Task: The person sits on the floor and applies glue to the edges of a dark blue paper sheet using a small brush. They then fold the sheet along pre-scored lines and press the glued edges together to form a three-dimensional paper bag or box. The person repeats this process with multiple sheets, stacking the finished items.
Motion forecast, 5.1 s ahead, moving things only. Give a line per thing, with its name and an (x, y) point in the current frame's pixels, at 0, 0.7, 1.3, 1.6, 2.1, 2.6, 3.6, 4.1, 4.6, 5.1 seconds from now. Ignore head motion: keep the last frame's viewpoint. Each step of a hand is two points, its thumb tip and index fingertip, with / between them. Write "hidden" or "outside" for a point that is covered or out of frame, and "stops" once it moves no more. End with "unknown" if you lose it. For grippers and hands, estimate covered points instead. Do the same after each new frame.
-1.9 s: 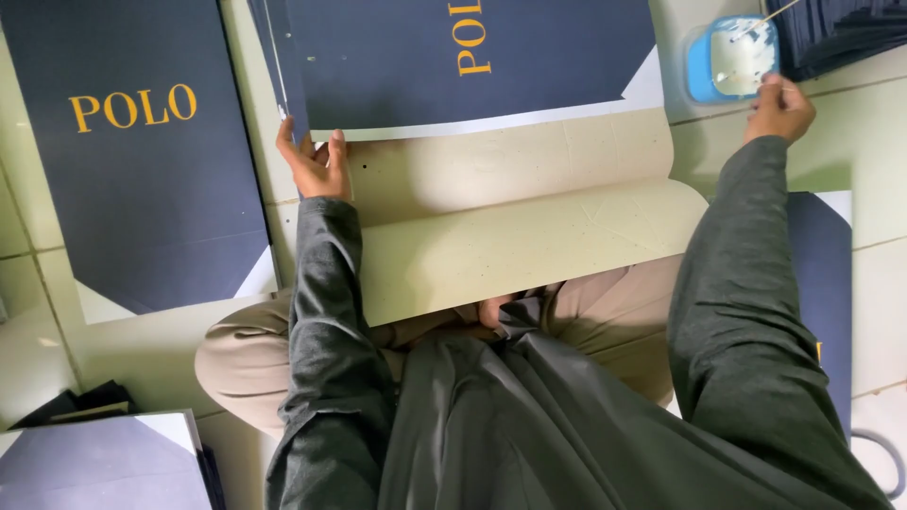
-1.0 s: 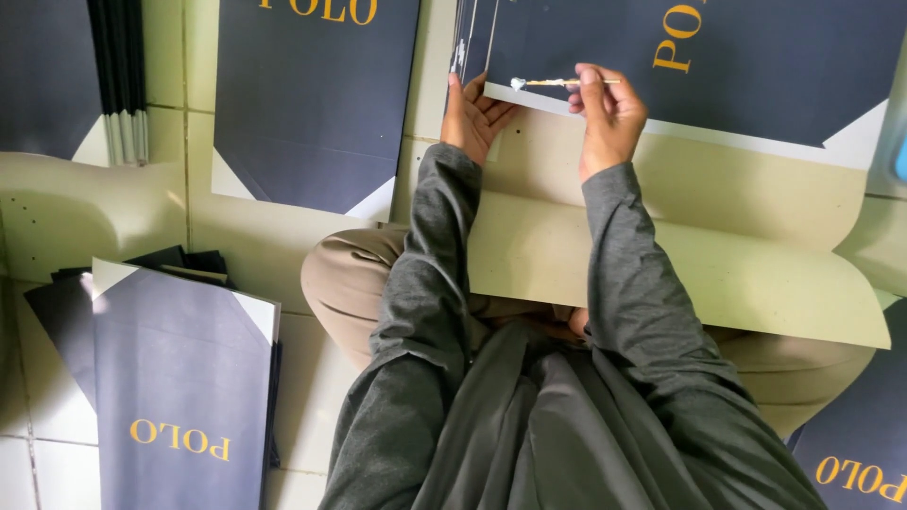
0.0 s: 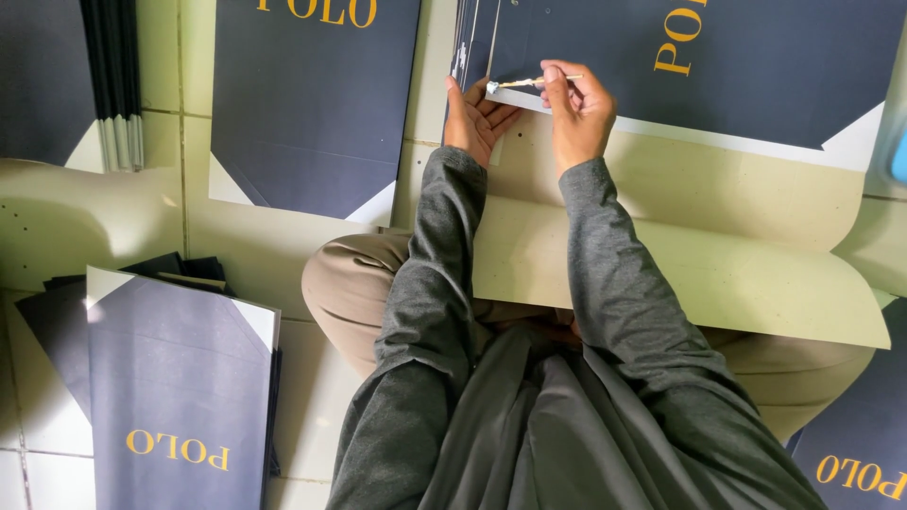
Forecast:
small wooden glue brush: (533, 82) (533, 82) (530, 81) (527, 77) (544, 91) (565, 97) (574, 96) (592, 102) (578, 102) (611, 117)
left hand: (447, 79)/(497, 73) (447, 81)/(500, 76) (444, 81)/(499, 76) (442, 81)/(498, 76) (440, 82)/(497, 80) (439, 83)/(497, 79) (458, 77)/(489, 78) (457, 78)/(490, 78) (496, 113)/(508, 84) (515, 114)/(514, 88)
right hand: (550, 73)/(545, 67) (551, 71)/(544, 67) (544, 70)/(537, 66) (547, 65)/(540, 62) (561, 81)/(554, 77) (586, 89)/(578, 83) (595, 90)/(589, 84) (615, 94)/(609, 88) (603, 90)/(596, 96) (629, 109)/(624, 112)

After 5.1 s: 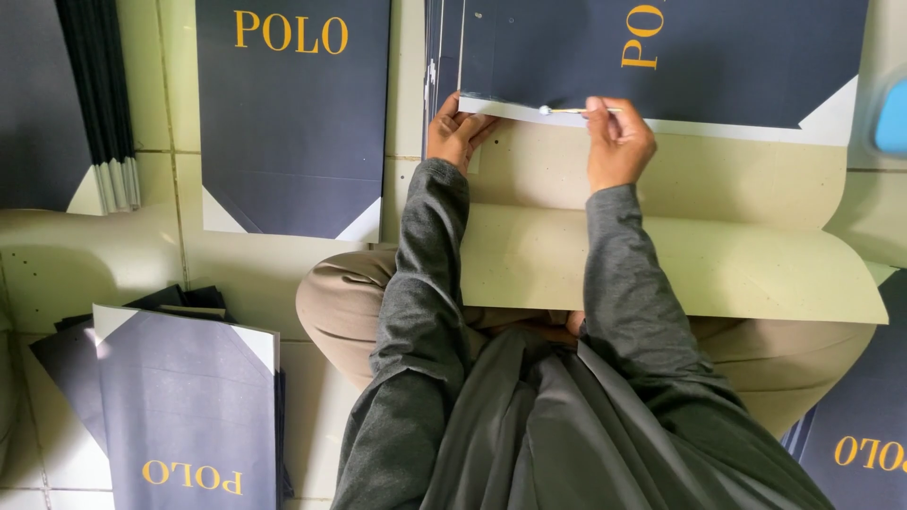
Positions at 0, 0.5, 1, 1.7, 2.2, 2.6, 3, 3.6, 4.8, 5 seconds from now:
small wooden glue brush: (578, 111) (540, 112) (564, 116) (558, 114) (579, 120) (564, 117) (610, 121) (566, 121) (614, 145) (637, 147)
right hand: (594, 101)/(591, 105) (556, 100)/(553, 105) (580, 109)/(577, 109) (575, 108)/(573, 107) (591, 121)/(589, 116) (586, 113)/(582, 110) (628, 122)/(628, 116) (586, 130)/(584, 121) (628, 163)/(624, 156) (646, 165)/(644, 159)

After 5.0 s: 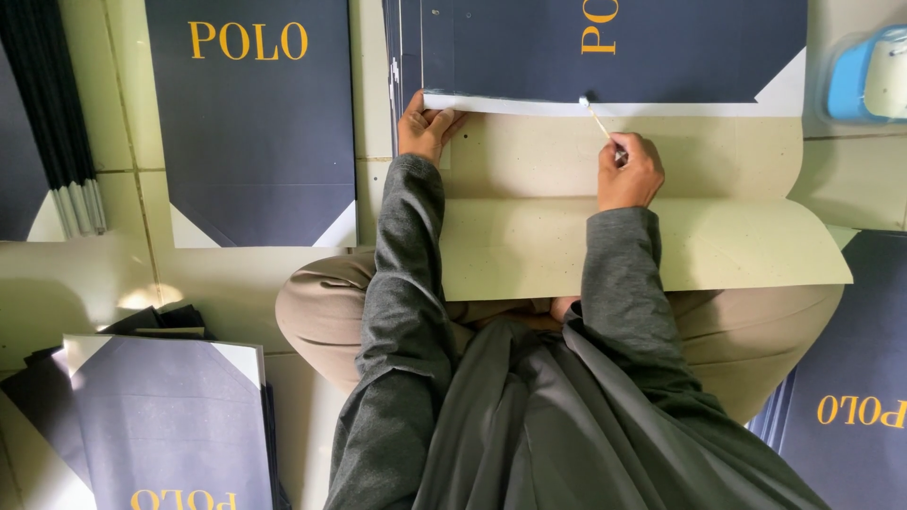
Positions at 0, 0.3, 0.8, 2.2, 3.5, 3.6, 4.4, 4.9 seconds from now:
small wooden glue brush: (602, 127) (549, 129) (578, 125) (529, 137) (667, 133) (660, 136) (666, 132) (622, 132)
left hand: (451, 111)/(446, 90) (453, 112)/(447, 93) (450, 113)/(442, 92) (448, 113)/(427, 91) stops
right hand: (613, 144)/(610, 138) (555, 152)/(551, 147) (585, 149)/(582, 144) (543, 158)/(540, 153) (668, 154)/(671, 149) (656, 158)/(659, 152) (661, 155)/(666, 151) (630, 156)/(631, 148)

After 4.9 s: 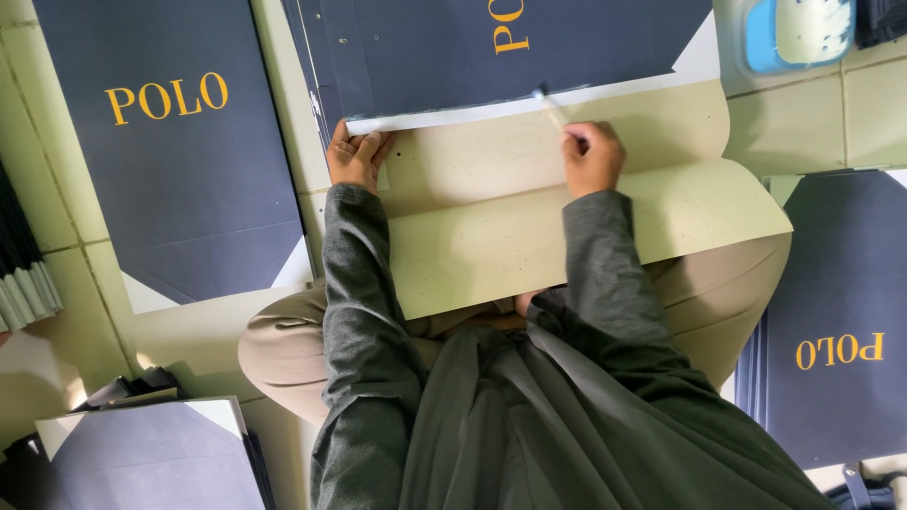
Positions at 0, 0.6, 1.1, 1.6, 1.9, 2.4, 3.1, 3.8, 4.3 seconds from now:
small wooden glue brush: (557, 115) (547, 127) (630, 110) (590, 111) (661, 94) (803, 44) (786, 60) (659, 92) (625, 98)
left hand: (379, 134)/(361, 112) (379, 134)/(361, 112) (375, 134)/(357, 112) (372, 134)/(355, 112) (371, 131)/(356, 113) (360, 128)/(345, 125) stops
right hand: (569, 137)/(568, 129) (558, 149)/(558, 142) (638, 129)/(639, 122) (600, 130)/(599, 123) (675, 109)/(674, 99) (815, 46)/(814, 42) (800, 65)/(796, 62) (680, 97)/(674, 94) (645, 101)/(638, 100)

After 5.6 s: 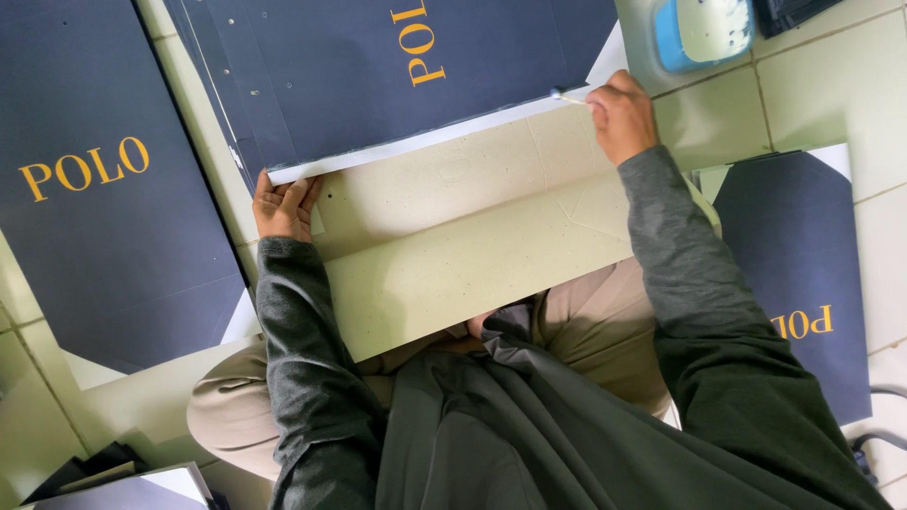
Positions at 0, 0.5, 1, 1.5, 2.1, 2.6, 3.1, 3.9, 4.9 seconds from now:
small wooden glue brush: (577, 101) (574, 103) (549, 113) (728, 30) (721, 31) (723, 44) (639, 87) (643, 90) (604, 102)
left hand: (304, 180)/(289, 169) (301, 178)/(285, 169) (300, 178)/(285, 167) (294, 179)/(262, 165) (293, 180)/(268, 164) (296, 181)/(269, 169) (298, 182)/(281, 171) stops
right hand: (597, 104)/(591, 105) (597, 104)/(589, 105) (575, 113)/(565, 112) (743, 36)/(738, 31) (741, 30)/(734, 33) (732, 56)/(731, 53) (660, 93)/(653, 91) (661, 94)/(652, 95) (629, 107)/(620, 105)

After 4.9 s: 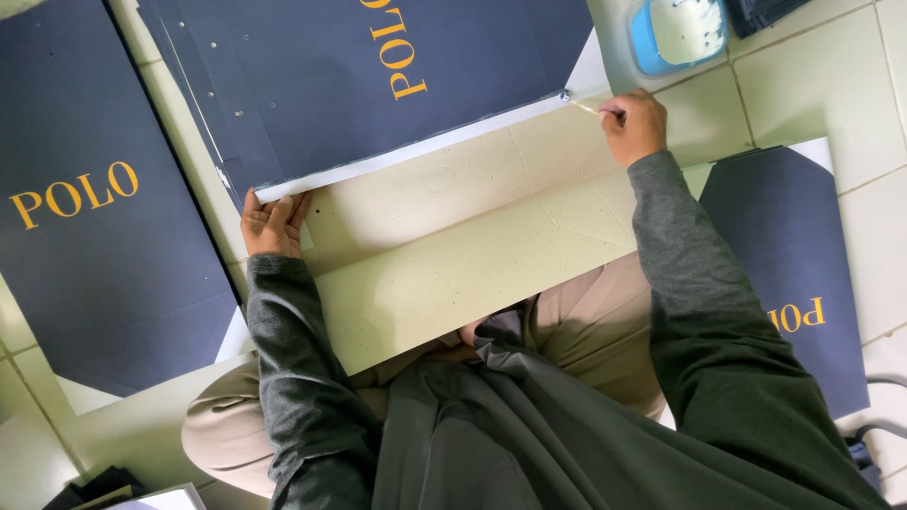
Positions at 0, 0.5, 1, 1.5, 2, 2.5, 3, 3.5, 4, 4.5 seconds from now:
small wooden glue brush: (587, 108) (617, 102) (617, 99) (557, 116) (533, 121) (709, 45) hidden hidden hidden hidden
left hand: (288, 198)/(270, 189) (289, 197)/(266, 188) (288, 197)/(255, 187) (292, 197)/(269, 177) (292, 196)/(268, 175) (289, 194)/(270, 182) (252, 201)/(245, 181) (238, 206)/(250, 186) (234, 201)/(253, 181) (229, 195)/(253, 177)
right hand: (611, 111)/(602, 110) (633, 110)/(628, 109) (630, 107)/(625, 106) (574, 123)/(572, 117) (551, 129)/(548, 124) (709, 56)/(708, 41) (510, 320)/(459, 279) (466, 171)/(464, 164) (462, 171)/(472, 180) (437, 154)/(440, 152)

